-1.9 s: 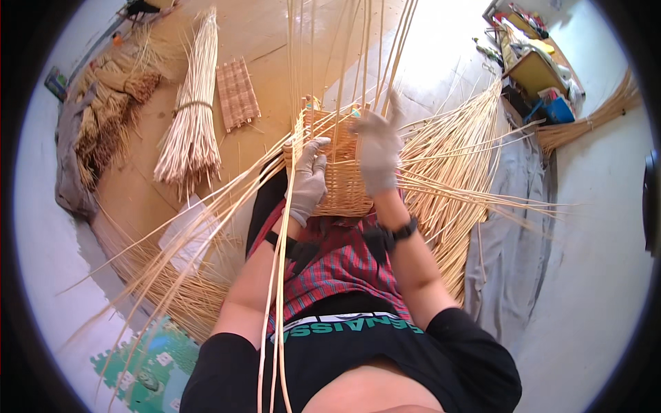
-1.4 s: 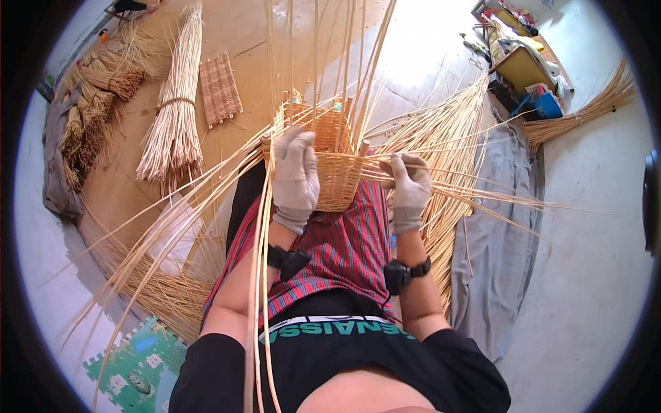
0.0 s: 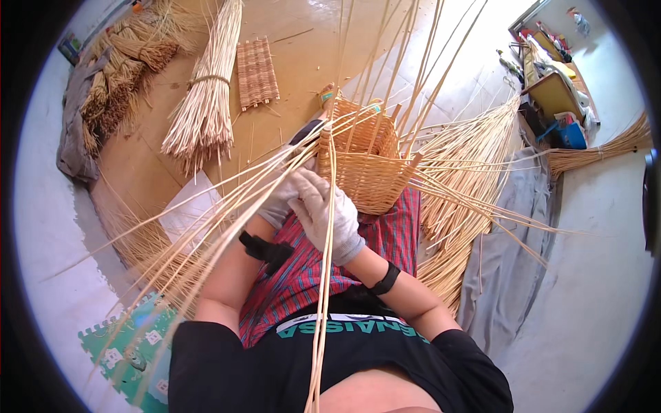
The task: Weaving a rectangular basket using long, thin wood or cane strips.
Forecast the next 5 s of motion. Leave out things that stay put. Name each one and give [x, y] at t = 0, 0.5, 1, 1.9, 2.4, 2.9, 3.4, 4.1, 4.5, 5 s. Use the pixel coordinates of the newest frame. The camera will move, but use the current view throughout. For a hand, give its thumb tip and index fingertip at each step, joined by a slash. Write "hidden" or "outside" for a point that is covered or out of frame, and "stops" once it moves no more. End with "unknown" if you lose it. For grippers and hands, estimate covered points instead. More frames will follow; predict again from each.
partly woven rectangular wicker basket: [362, 160] [362, 159] [359, 157] [364, 159] [362, 162] [363, 158] [376, 168] [368, 162] [373, 163] [361, 159]
left hand: [310, 169]/[310, 158] [312, 157]/[314, 133] [334, 156]/[329, 126] [367, 152]/[369, 149] [372, 154]/[369, 157] [310, 154]/[305, 149] [301, 166]/[303, 163] [353, 150]/[354, 140] [372, 141]/[364, 137] [399, 161]/[392, 151]
right hand: [293, 202]/[296, 177] [295, 220]/[290, 207] [394, 164]/[390, 160] [420, 177]/[418, 171] [408, 188]/[415, 169] [296, 215]/[286, 201] [396, 144]/[406, 131] [429, 153]/[438, 136] [445, 169]/[452, 162] [470, 163]/[472, 150]

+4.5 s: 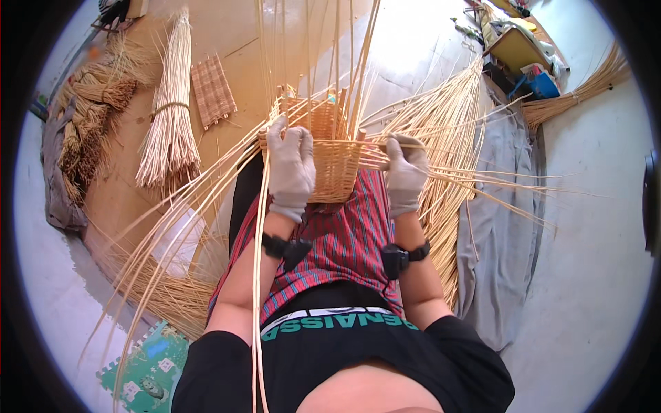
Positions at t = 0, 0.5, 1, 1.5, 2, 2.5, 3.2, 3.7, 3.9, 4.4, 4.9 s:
left hand: [310, 129]/[302, 127] [348, 142]/[340, 134] [309, 142]/[313, 129] [314, 160]/[310, 146] [271, 178]/[274, 165] [259, 160]/[257, 127] [285, 145]/[275, 129] [272, 167]/[266, 149] [312, 143]/[313, 145] [329, 137]/[322, 143] [271, 169]/[261, 145]
right hand: [393, 139]/[400, 131] [421, 128]/[421, 114] [353, 137]/[364, 125] [361, 133]/[370, 130] [252, 204]/[245, 174] [258, 206]/[258, 194] [297, 93]/[294, 62] [342, 138]/[341, 131] [376, 147]/[374, 141] [389, 165]/[386, 157] [272, 81]/[298, 94]

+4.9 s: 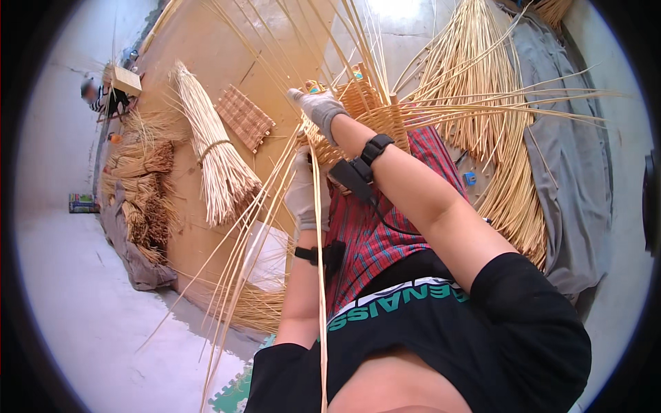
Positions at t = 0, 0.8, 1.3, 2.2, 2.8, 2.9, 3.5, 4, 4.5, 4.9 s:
partly woven rectangular wicker basket: [353, 124] [351, 135] [348, 134] [349, 135] [347, 131] [352, 132] stops
left hand: [324, 167]/[303, 150] [331, 160]/[309, 150] [339, 132]/[325, 108] [381, 139]/[378, 112] [310, 150]/[305, 131] [326, 149]/[318, 129] [326, 138]/[311, 129] [336, 155]/[324, 145] [352, 117]/[354, 121] [356, 118]/[357, 123]
right hand: [285, 89]/[318, 88] [345, 100]/[329, 104] [376, 109]/[372, 105] [398, 93]/[392, 68] [338, 192]/[326, 182] [366, 140]/[359, 133] [358, 134]/[351, 110] [355, 138]/[364, 87] [373, 134]/[366, 107] [358, 85]/[350, 60]

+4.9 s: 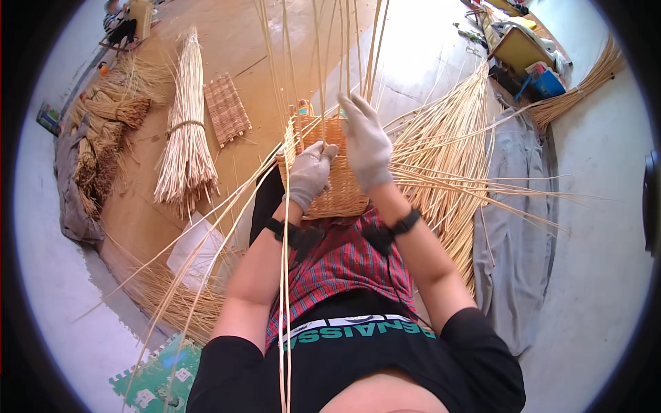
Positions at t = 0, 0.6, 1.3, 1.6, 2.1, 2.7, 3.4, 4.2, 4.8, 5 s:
left hand: [337, 151]/[334, 155] [322, 180]/[315, 166] [295, 181]/[290, 169] [316, 186]/[318, 150] [354, 173]/[364, 144] [323, 156]/[328, 150] [289, 178]/[275, 169] [299, 160]/[293, 151] [295, 160]/[281, 144] [306, 170]/[299, 157]
right hand: [354, 122]/[358, 99] [345, 167]/[363, 132] [358, 156]/[347, 154] [330, 113]/[326, 97] [393, 106]/[399, 82] [368, 139]/[395, 98] [337, 161]/[341, 150] [306, 112]/[304, 86] [308, 172]/[305, 128] [337, 163]/[358, 128]

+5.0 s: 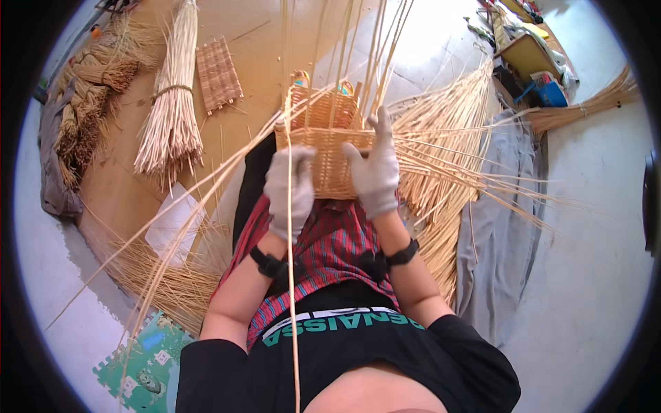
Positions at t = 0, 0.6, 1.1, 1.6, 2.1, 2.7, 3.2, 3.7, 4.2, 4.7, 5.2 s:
left hand: [304, 150]/[299, 135] [340, 129]/[333, 128] [344, 131]/[335, 135] [292, 158]/[281, 130] [290, 158]/[277, 138] [310, 142]/[316, 116] [310, 124]/[314, 104] [354, 150]/[371, 124] [274, 140]/[267, 138] [281, 137]/[287, 118] [287, 131]/[287, 124]
right hand: [340, 145]/[367, 110] [358, 163]/[364, 145] [414, 157]/[417, 140] [293, 78]/[317, 87] [323, 79]/[325, 65] [378, 126]/[365, 123] [339, 99]/[337, 81] [404, 112]/[414, 98] [362, 144]/[364, 130] [292, 193]/[286, 180] [306, 79]/[321, 45]

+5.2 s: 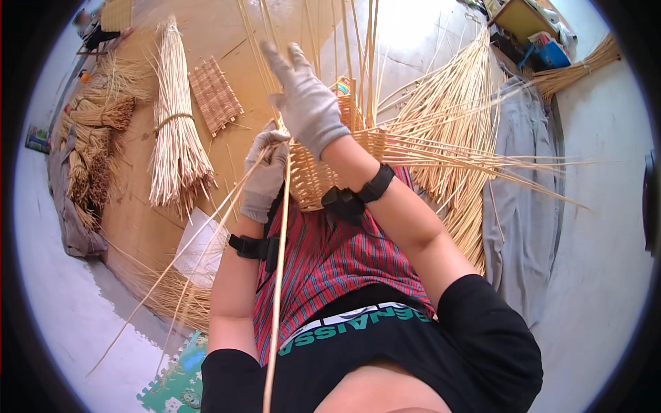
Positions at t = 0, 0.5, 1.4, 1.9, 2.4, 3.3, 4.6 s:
left hand: [287, 147]/[286, 140] [334, 164]/[325, 142] [363, 156]/[373, 133] [296, 161]/[286, 139] [314, 167]/[310, 143] [354, 161]/[365, 140] [301, 140]/[292, 140]
right hand: [294, 93]/[302, 55] [383, 123]/[381, 110] [378, 164]/[398, 140] [298, 221]/[291, 208] [353, 126]/[352, 121] [393, 123]/[393, 104] [312, 110]/[307, 90]

